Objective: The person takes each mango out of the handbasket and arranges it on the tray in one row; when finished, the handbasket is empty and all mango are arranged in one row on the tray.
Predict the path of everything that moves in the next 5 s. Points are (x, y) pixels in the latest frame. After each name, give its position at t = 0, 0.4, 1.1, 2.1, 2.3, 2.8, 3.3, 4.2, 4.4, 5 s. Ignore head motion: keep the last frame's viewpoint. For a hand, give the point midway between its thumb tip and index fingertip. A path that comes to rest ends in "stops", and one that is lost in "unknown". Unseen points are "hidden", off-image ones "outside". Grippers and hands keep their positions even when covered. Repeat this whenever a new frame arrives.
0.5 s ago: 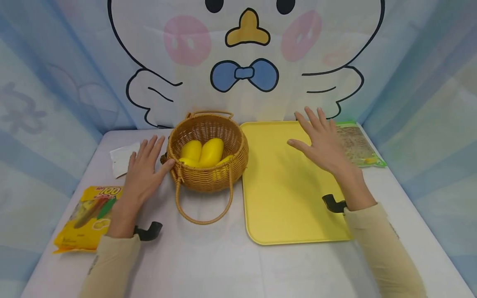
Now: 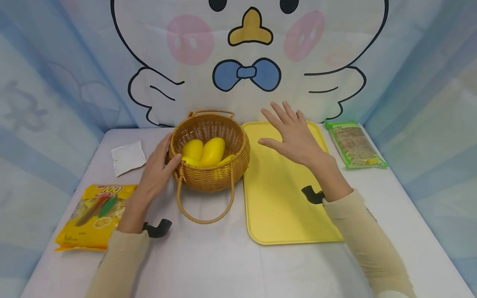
yellow mango: (191, 162) (191, 162) (191, 162) (191, 162) (191, 162) (192, 164) (194, 157) (207, 140) (212, 136) (231, 117)

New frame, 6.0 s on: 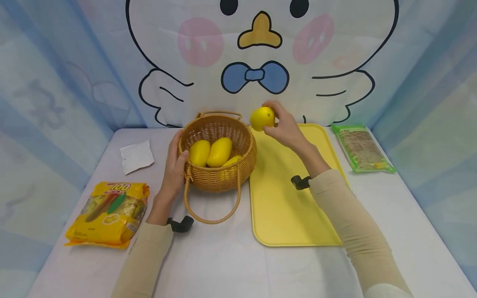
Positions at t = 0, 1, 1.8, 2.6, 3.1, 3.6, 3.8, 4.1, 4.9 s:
yellow mango: (262, 118) (261, 135) (259, 136) (259, 135) stops
right hand: (264, 118) (264, 137) (259, 140) (262, 136) (260, 129) (246, 128) (236, 133) (229, 140) (220, 159)

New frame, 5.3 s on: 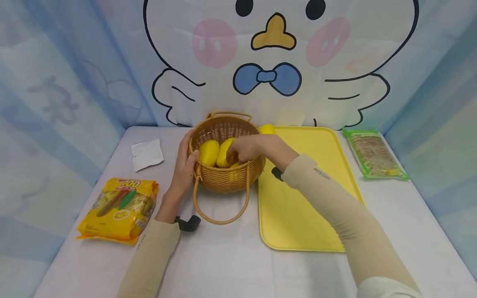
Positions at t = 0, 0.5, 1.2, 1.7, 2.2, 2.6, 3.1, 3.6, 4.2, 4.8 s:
yellow mango: (237, 166) (237, 167) (235, 168) (234, 166) (227, 160) (227, 151) (230, 141) (242, 129) (266, 123) (282, 129)
right hand: (235, 161) (236, 164) (233, 168) (232, 167) (227, 160) (226, 151) (229, 141) (242, 125) (268, 118) (283, 123)

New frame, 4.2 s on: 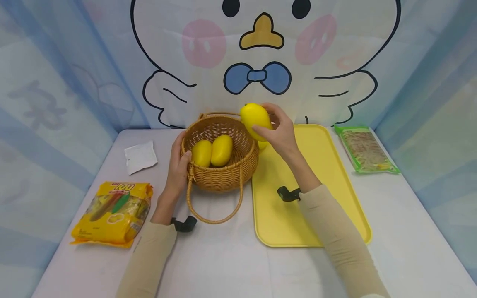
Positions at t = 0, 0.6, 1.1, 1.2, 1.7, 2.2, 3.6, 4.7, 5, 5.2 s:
yellow mango: (256, 122) (273, 127) (280, 133) stops
right hand: (258, 117) (274, 121) (281, 127) (281, 129) (282, 131) (283, 131) (280, 123) (250, 116) (237, 121) (229, 124)

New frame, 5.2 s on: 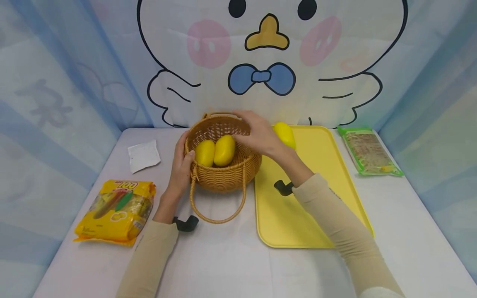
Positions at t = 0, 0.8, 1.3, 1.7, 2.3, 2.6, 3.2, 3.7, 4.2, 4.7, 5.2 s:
yellow mango: (224, 151) (224, 151) (223, 152) (222, 153) (224, 153) (224, 152) (223, 152) (220, 147) (221, 142) (223, 135) (232, 126)
right hand: (233, 125) (220, 138) (220, 146) (221, 150) (220, 155) (222, 153) (222, 151) (219, 145) (221, 141) (223, 136) (232, 126)

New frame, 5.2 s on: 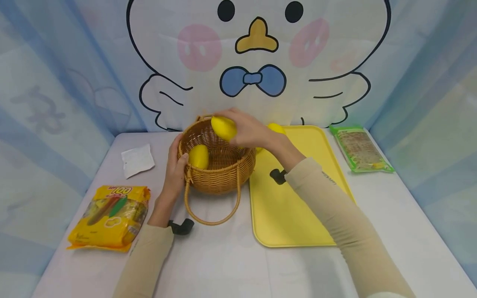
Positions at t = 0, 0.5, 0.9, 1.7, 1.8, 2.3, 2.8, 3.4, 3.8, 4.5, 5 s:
yellow mango: (224, 128) (240, 117) (252, 115) (288, 120) (291, 121) (298, 129) (297, 135) (297, 137) (297, 137) (298, 143) (298, 143)
right hand: (225, 128) (239, 118) (251, 116) (284, 119) (287, 120) (295, 127) (295, 131) (296, 131) (296, 130) (293, 126) (277, 123)

